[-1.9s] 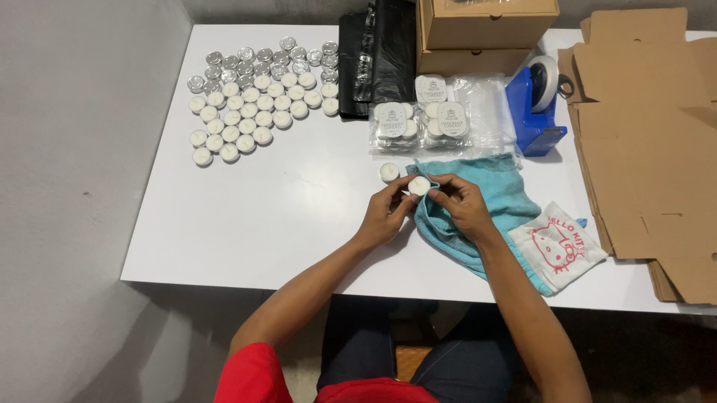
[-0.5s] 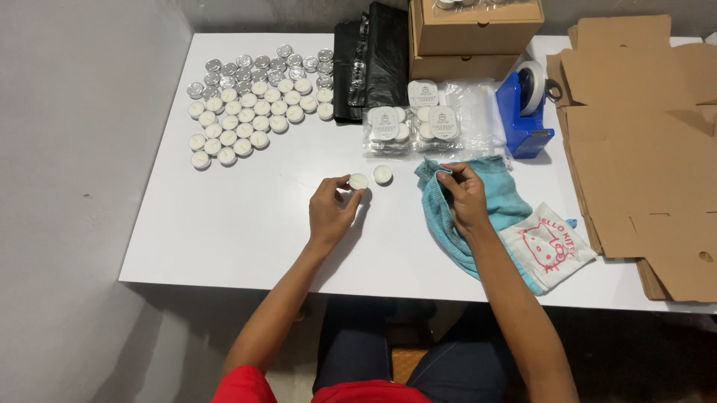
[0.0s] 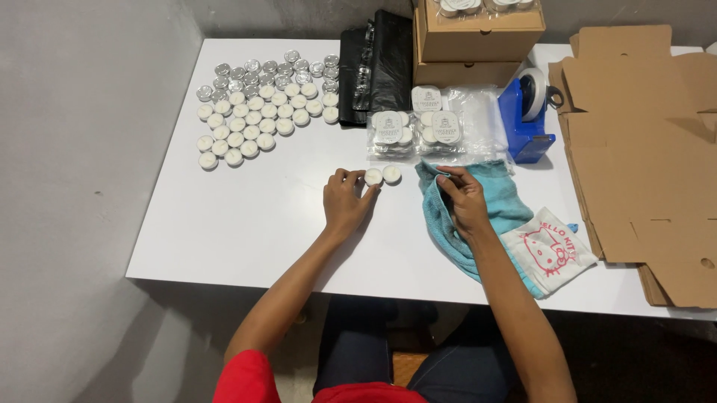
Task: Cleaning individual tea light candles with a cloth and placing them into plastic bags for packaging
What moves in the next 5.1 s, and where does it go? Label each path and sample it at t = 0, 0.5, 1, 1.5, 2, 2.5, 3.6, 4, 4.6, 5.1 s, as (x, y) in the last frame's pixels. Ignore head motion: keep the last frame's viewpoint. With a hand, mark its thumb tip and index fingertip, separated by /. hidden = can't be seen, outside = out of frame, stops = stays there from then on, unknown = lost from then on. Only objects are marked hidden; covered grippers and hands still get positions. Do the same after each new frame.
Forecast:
white tea light candle: (266, 142) (266, 142) (266, 142) (266, 142) (266, 142) (266, 140) (371, 173) (411, 195) (410, 197) (415, 201)
turquoise Hello Kitty cloth: (495, 224) (490, 222) (487, 235) (575, 235) (469, 248) (470, 243) (469, 237) stops
left hand: (376, 186)/(362, 176) (373, 179)/(358, 168) (341, 190)/(334, 182) (258, 189)/(254, 183) (273, 152)/(252, 145) (272, 150)/(255, 146) (375, 189)/(361, 161) (415, 210)/(405, 185) stops
right hand: (437, 177)/(439, 167) (443, 181)/(436, 171) (488, 221)/(487, 211) (593, 215)/(585, 197) (432, 204)/(429, 197) (407, 260)/(433, 256) (441, 197)/(438, 201) (437, 205)/(428, 196) (433, 207)/(427, 196) (427, 210)/(425, 191)

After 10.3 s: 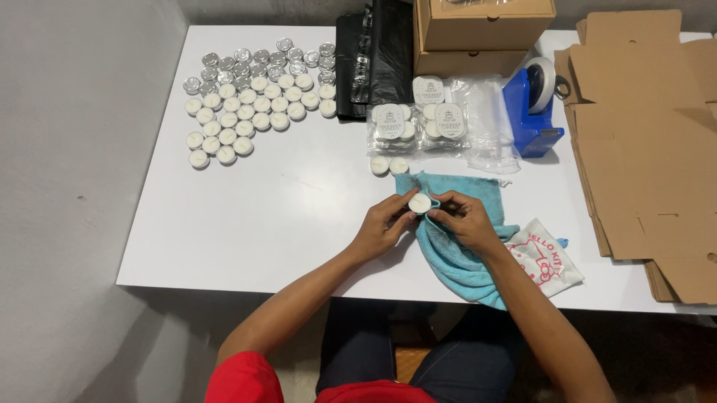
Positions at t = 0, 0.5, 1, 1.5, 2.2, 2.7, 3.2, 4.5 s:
white tea light candle: (419, 203) (418, 202) (417, 202) (418, 203) (419, 199) (413, 194) (386, 184) (385, 181)
white tea light candle: (243, 146) (243, 146) (243, 146) (243, 146) (243, 146) (243, 146) (243, 146) (271, 151)
turquoise Hello Kitty cloth: (475, 237) (474, 237) (475, 237) (475, 237) (475, 237) (478, 237) (492, 232) (492, 232)
left hand: (411, 214)/(415, 189) (415, 213)/(414, 193) (416, 214)/(417, 192) (414, 214)/(415, 192) (416, 213)/(414, 191) (412, 205)/(407, 186) (386, 194)/(375, 180) (289, 158)/(262, 148)
right hand: (430, 211)/(430, 199) (424, 215)/(423, 188) (425, 213)/(425, 195) (427, 212)/(428, 196) (425, 214)/(425, 189) (437, 206)/(437, 194) (456, 195)/(458, 184) (451, 197)/(451, 186)

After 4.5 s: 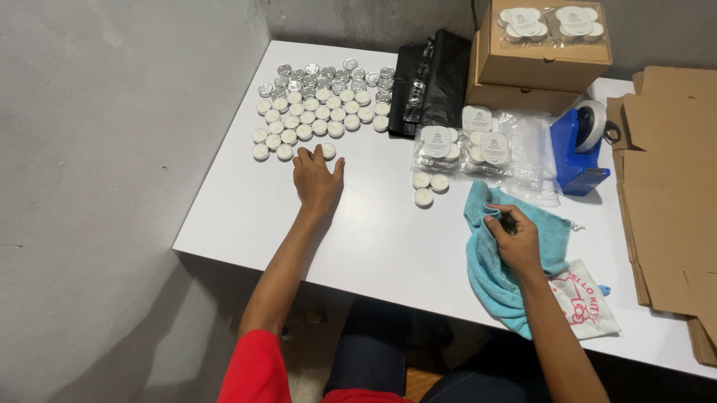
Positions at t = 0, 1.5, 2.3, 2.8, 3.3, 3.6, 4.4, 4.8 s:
white tea light candle: (327, 151) (476, 208) (470, 209) (470, 212) stops
left hand: (340, 161)/(318, 149) (472, 224)/(469, 198) (468, 224)/(466, 202) stops
right hand: (487, 221)/(488, 210) (484, 216)/(479, 195) (479, 220)/(476, 204) (475, 227)/(475, 208) (480, 228)/(481, 219) (477, 228)/(476, 217) (475, 230)/(476, 215) (480, 228)/(481, 223)

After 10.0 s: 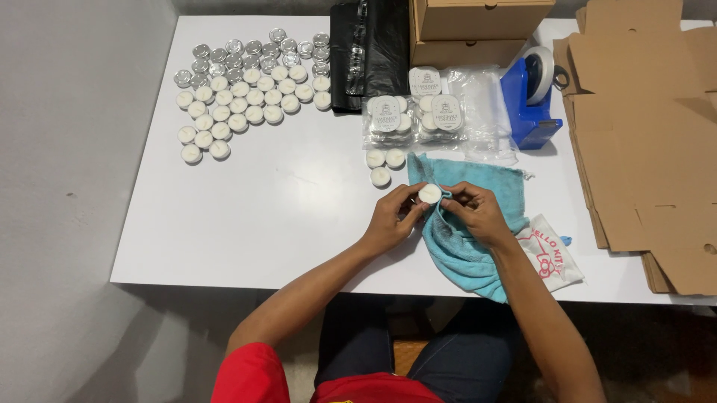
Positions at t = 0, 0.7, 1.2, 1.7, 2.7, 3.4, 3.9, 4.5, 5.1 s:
white tea light candle: (430, 194) (413, 173) (363, 174) (372, 176) stops
turquoise Hello Kitty cloth: (481, 224) (484, 224) (484, 226) (493, 229) (632, 192) (603, 203) stops
small clear plastic bag: hidden hidden hidden hidden hidden (485, 132) (485, 132) (487, 134) (506, 167)
left hand: (426, 204)/(426, 184) (413, 185)/(406, 165) (364, 183)/(353, 169) (377, 188)/(354, 165) (362, 186)/(354, 169) (370, 187)/(360, 173) (369, 187)/(364, 176) (369, 189)/(367, 180) (373, 190)/(370, 183)
right hand: (444, 202)/(442, 192) (449, 192)/(449, 183) (451, 191)/(449, 180) (462, 195)/(444, 193) (592, 185)/(633, 172) (495, 158)/(505, 144) (498, 147)/(505, 149) (499, 144)/(502, 145) (514, 164)/(517, 159)

